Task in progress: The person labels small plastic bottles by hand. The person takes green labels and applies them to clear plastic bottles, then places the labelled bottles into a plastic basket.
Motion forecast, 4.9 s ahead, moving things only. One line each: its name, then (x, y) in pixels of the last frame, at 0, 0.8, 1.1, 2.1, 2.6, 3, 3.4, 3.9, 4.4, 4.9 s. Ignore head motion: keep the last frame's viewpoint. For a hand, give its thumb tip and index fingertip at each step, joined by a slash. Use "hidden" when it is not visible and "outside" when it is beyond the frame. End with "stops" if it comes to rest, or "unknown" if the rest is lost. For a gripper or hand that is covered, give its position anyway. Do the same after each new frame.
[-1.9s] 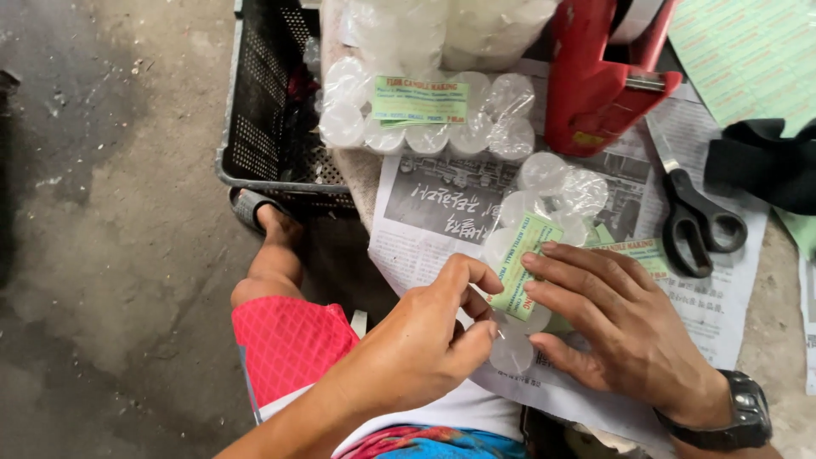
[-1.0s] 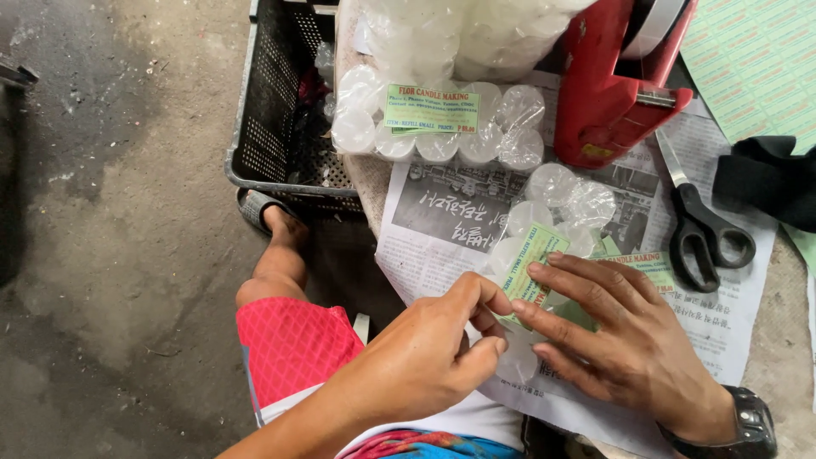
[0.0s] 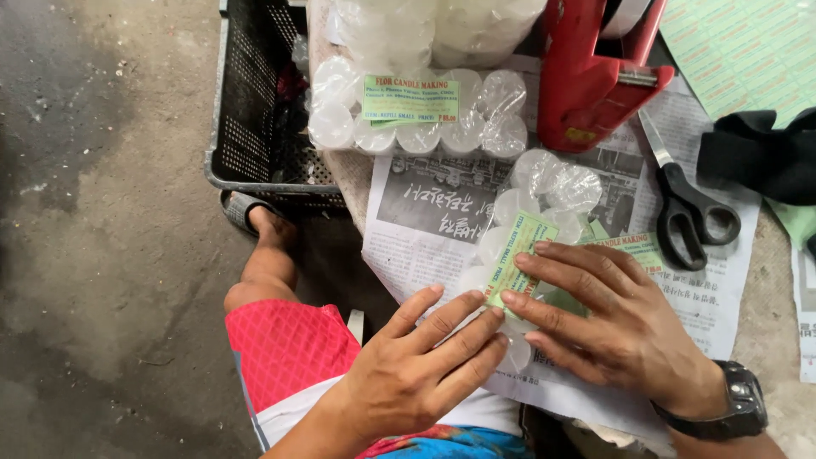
strip of clear tape: hidden hidden hidden hidden (632, 100) (568, 218) (553, 258) (567, 281) (542, 255) (557, 271)
left hand: (482, 361)/(499, 344) (497, 391)/(492, 352) (559, 178)/(553, 149) (679, 65)/(648, 87) (637, 115)/(617, 124) (573, 188)/(576, 201) (547, 251)/(542, 251) (549, 288)/(551, 267) (515, 247)/(516, 244) (555, 287)/(538, 253)
right hand: (530, 334)/(508, 300) (523, 363)/(501, 334) (566, 344)/(540, 290) (573, 287)/(576, 236) (565, 279)/(574, 234) (606, 252)/(612, 212) (673, 239)/(657, 217) (567, 290)/(577, 287) (563, 261)/(572, 276) (559, 269)/(569, 281)

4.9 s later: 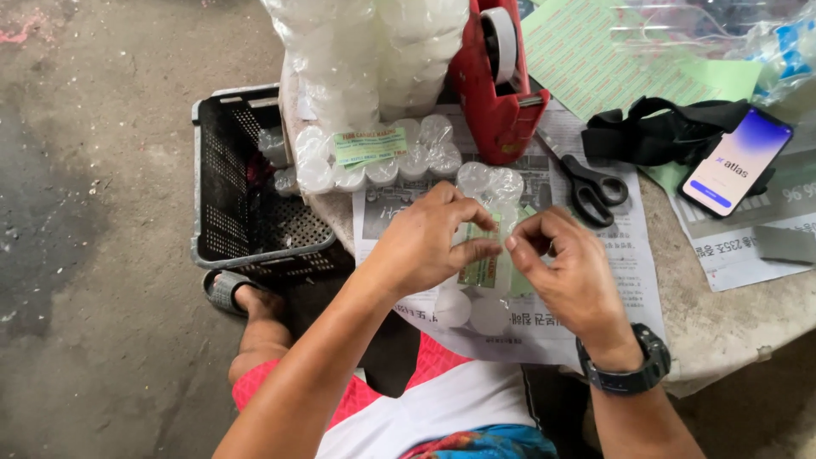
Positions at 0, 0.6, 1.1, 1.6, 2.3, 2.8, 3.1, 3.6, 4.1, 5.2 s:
wrapped pack of white candles: (482, 249) (482, 249) (482, 249) (482, 249) (482, 249) (484, 247) (485, 240) (451, 192) (385, 138) (379, 141)
strip of clear tape: (502, 237) (485, 235) (487, 240) hidden hidden hidden hidden hidden hidden hidden
left hand: (501, 243)/(486, 229) (467, 236)/(467, 226) (471, 239)/(465, 229) (469, 256)/(456, 204) (472, 303)/(454, 232) (482, 275)/(441, 227) (522, 268)/(469, 194) (469, 246)/(424, 161) (377, 178)/(382, 115) (367, 205)/(367, 141)
right hand: (503, 235)/(515, 246) (498, 235)/(508, 247) (494, 241)/(510, 253) (530, 251)/(530, 219) (488, 306)/(490, 240) (510, 297)/(521, 234) (558, 266)/(530, 221) (539, 312)/(488, 237) (523, 313)/(500, 252) (394, 190)/(395, 119)

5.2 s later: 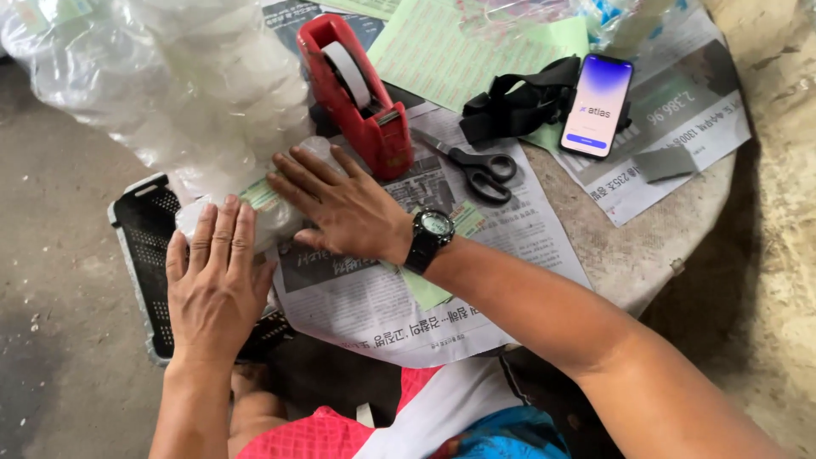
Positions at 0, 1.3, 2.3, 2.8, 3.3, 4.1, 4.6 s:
wrapped pack of white candles: (265, 198) (274, 214) stops
left hand: (273, 262)/(244, 206) (223, 412)/(216, 409) (287, 418)/(274, 411) (281, 383)/(277, 371) (284, 323)/(283, 319) unknown
right hand: (297, 237)/(270, 174) (398, 287)/(377, 281) (334, 425)/(339, 402) (398, 362)/(382, 335) unknown

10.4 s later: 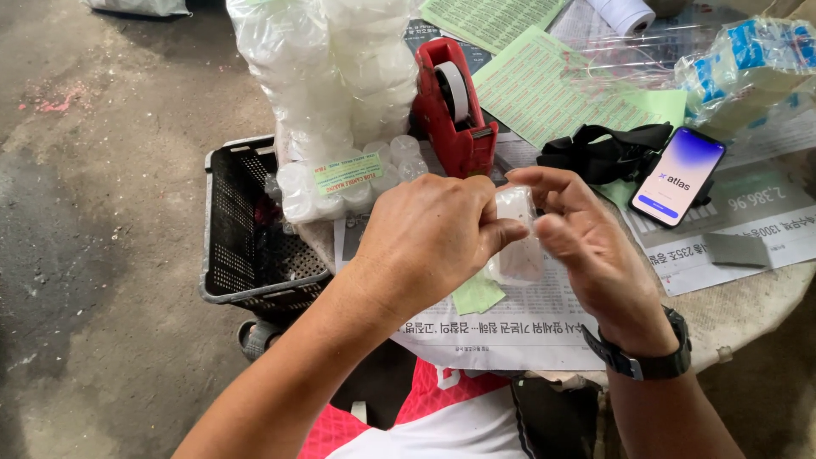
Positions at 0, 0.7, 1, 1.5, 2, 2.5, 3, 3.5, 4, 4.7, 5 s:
wrapped pack of white candles: (514, 236) (511, 230) (493, 216) (471, 217) (459, 215) (493, 196) (441, 237) (357, 273) (431, 247) stops
green paper label: hidden hidden hidden hidden hidden hidden hidden hidden hidden (552, 233) (447, 215)
small pile of green labels: (477, 291) (477, 291) (477, 291) (477, 291) (477, 291) (477, 291) (477, 291) (467, 282) (503, 283) (496, 272) (496, 272)
left hand: (527, 231)/(477, 232) (490, 219)/(485, 223) (486, 239)/(478, 214) (459, 191)/(447, 193) (431, 182)/(437, 159) (426, 192)/(419, 151) (410, 276)/(413, 246) (327, 295)/(344, 272) (407, 258)/(400, 234) (393, 292)/(391, 267) (414, 246)/(404, 218)
right hand: (540, 218)/(511, 179) (535, 212)/(527, 180) (513, 203)/(514, 172) (469, 205)/(490, 171) (465, 219)/(474, 179) (517, 173)/(500, 150) (487, 217)/(468, 195) (461, 289)/(440, 256) (507, 306)/(515, 259) (527, 245)/(540, 231) (446, 223)/(452, 197)

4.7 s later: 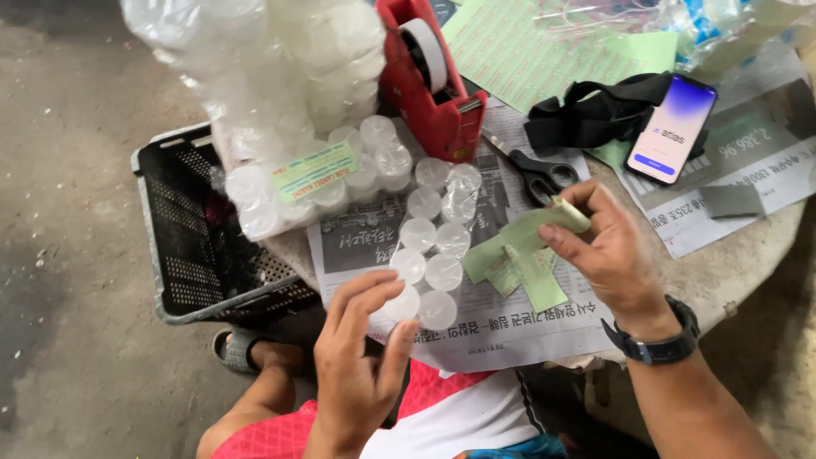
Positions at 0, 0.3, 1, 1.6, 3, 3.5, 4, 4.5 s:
green paper label: (569, 213) (452, 210) (425, 224) (432, 220) (434, 260) stops
left hand: (407, 316)/(399, 286) (426, 259)/(403, 222) (416, 262)/(426, 251) (408, 244)/(405, 220) (431, 296)/(428, 273) (439, 302)/(423, 273) (433, 298)/(424, 270) (429, 296)/(423, 268)
right hand: (542, 231)/(553, 212) (453, 221)/(454, 187) (445, 214)/(432, 181) (455, 200)/(449, 161) (454, 207)/(442, 182) (475, 226)/(450, 217) (488, 287)/(442, 264) (484, 280)/(443, 258)

